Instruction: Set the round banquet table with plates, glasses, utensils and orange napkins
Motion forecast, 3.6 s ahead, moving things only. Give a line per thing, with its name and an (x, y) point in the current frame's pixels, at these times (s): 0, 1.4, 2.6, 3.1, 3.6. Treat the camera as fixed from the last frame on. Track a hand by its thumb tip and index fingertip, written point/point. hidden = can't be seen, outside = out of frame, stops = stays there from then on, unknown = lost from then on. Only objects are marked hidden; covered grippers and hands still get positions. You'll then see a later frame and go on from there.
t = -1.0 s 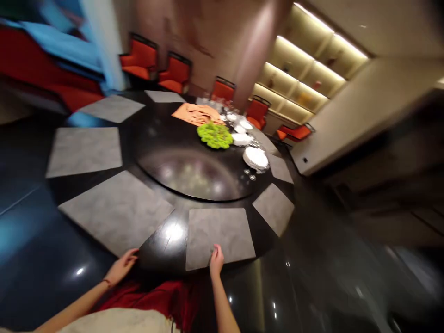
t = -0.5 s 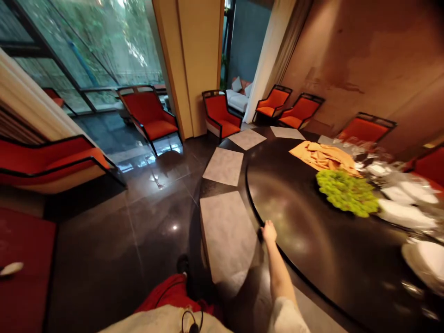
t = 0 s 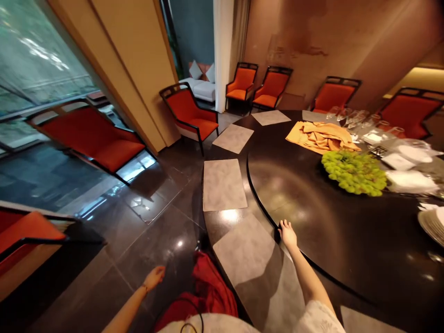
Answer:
large dark round turntable: (343, 190) (304, 152) (305, 138) stops
right hand: (281, 229)/(280, 222) (252, 175)/(254, 176) (257, 143)/(259, 145) (271, 126)/(276, 129) (248, 145)/(252, 145)

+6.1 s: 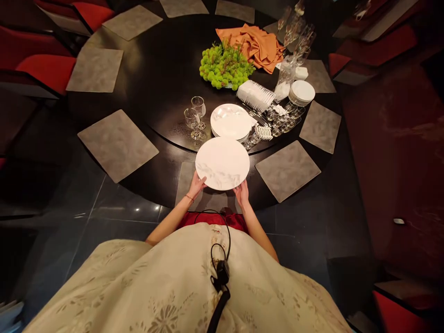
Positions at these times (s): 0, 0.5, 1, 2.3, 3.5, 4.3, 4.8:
large white dinner plate: (222, 164) (211, 188) stops
white chopstick rest: hidden hidden hidden (262, 138) (239, 178) stops
small clear glass: (237, 148) (237, 148) (237, 148) (237, 148) (237, 148) (229, 149) (232, 162)
left hand: (208, 176)/(203, 169) (201, 203)/(196, 201) (199, 202)/(195, 201) (209, 148)/(200, 143) (190, 190)/(191, 191) unknown
right hand: (240, 183)/(241, 177) (231, 192)/(231, 188) (232, 193)/(231, 188) (268, 144)/(268, 143) (244, 180)/(244, 178) (224, 156)/(234, 152) (231, 170)/(236, 161)

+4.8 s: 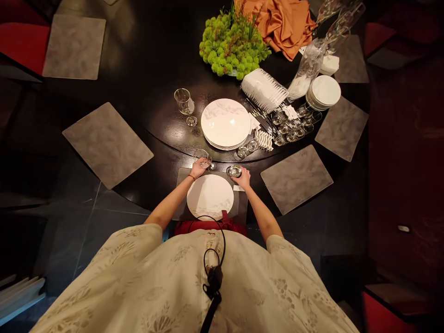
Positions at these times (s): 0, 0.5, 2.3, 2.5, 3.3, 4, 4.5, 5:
pair of black chopsticks: hidden hidden (241, 121) (240, 130) (229, 188) (236, 207) (234, 198) hidden
right hand: (233, 177)/(239, 167) (231, 174)/(236, 166) (244, 132)/(245, 132) unknown

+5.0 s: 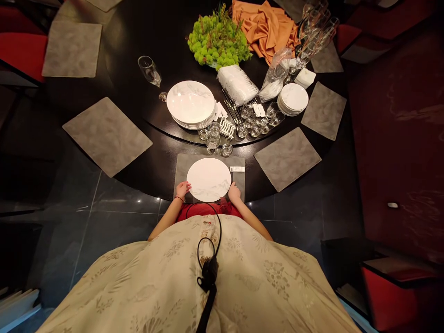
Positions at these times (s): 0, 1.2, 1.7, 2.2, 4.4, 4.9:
chopsticks in white paper sleeve: hidden (224, 107) (242, 163) (237, 187) stops
left hand: (187, 183)/(189, 183) (199, 137)/(179, 136) (190, 136)/(170, 132) (186, 140)/(179, 137) (156, 144)/(150, 144) (163, 148)/(160, 148)

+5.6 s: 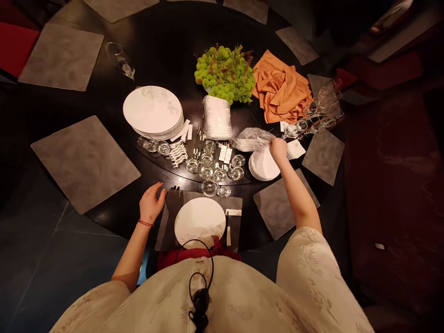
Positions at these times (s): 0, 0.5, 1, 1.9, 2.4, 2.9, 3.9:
white and purple wet wipe packet: (260, 141) (233, 183) (181, 247) (166, 231) (168, 235) stops
small white rectangular dish: (296, 149) (296, 149) (296, 149) (296, 149) (296, 149) (296, 149) (274, 165)
left hand: (164, 190)/(164, 184) (193, 206)/(195, 194) (181, 238)/(179, 233) (164, 232)/(162, 225) (180, 182)/(176, 178) (178, 174)/(181, 173) (143, 161)/(139, 157)
right hand: (271, 142)/(271, 143) (253, 174)/(251, 174) (185, 232)/(188, 233) (223, 228)/(224, 229) (238, 210)/(235, 211) (278, 171)/(274, 167) (272, 170)/(278, 170)

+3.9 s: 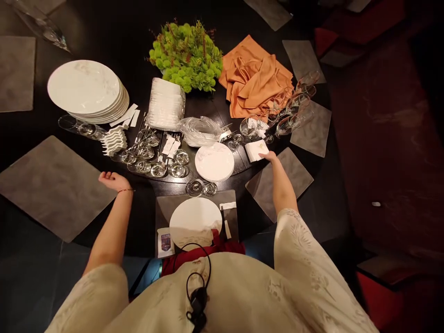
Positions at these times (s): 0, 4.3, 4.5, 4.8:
small white rectangular dish: (257, 150) (221, 114) stops
left hand: (117, 174)/(111, 171) (215, 116)/(214, 114) (216, 117)/(215, 115) (212, 117)/(215, 116)
right hand: (260, 154)/(266, 152) (221, 134)/(217, 119) (221, 135)/(217, 120) (223, 126)/(220, 120)

